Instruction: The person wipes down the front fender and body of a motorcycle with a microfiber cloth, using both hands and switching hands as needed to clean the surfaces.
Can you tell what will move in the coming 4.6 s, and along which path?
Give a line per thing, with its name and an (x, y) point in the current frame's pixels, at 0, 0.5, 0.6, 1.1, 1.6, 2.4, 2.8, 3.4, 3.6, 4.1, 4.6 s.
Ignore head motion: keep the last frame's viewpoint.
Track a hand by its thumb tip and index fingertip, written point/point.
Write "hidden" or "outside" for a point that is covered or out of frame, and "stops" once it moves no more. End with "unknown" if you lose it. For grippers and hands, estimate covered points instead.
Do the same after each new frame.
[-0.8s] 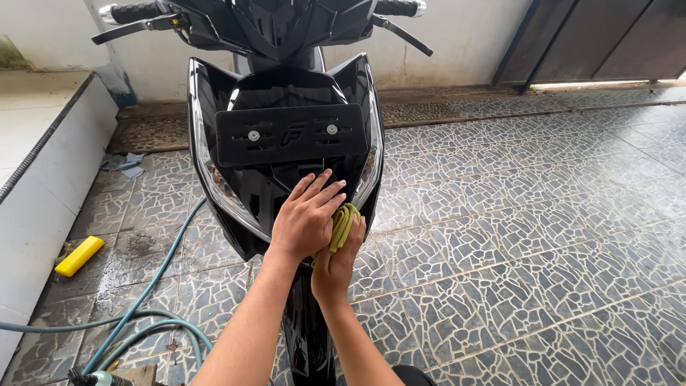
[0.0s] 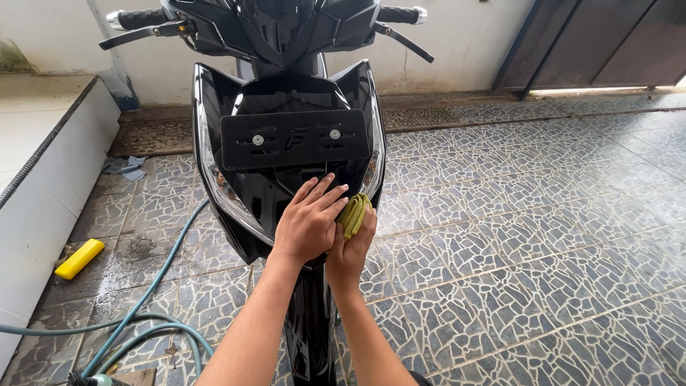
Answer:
yellow-green microfiber cloth: (355, 213) (356, 210) (356, 214) (356, 211) (352, 217) (350, 226) (360, 207) (366, 192) (361, 195) (381, 146) (381, 197)
left hand: (327, 215)/(344, 199) (329, 216)/(344, 199) (328, 215)/(344, 200) (329, 215)/(346, 199) (328, 215)/(345, 200) (329, 215)/(347, 199) (330, 214)/(347, 199) (334, 212)/(348, 187) (337, 206)/(348, 180) (358, 183)/(363, 153) (365, 195)/(374, 166)
right hand: (338, 225)/(366, 204) (339, 220)/(367, 202) (337, 225)/(366, 207) (339, 222)/(367, 203) (332, 227)/(362, 208) (332, 236)/(360, 215) (340, 216)/(369, 199) (345, 204)/(373, 182) (343, 212)/(366, 183) (368, 160)/(387, 133) (367, 209)/(387, 187)

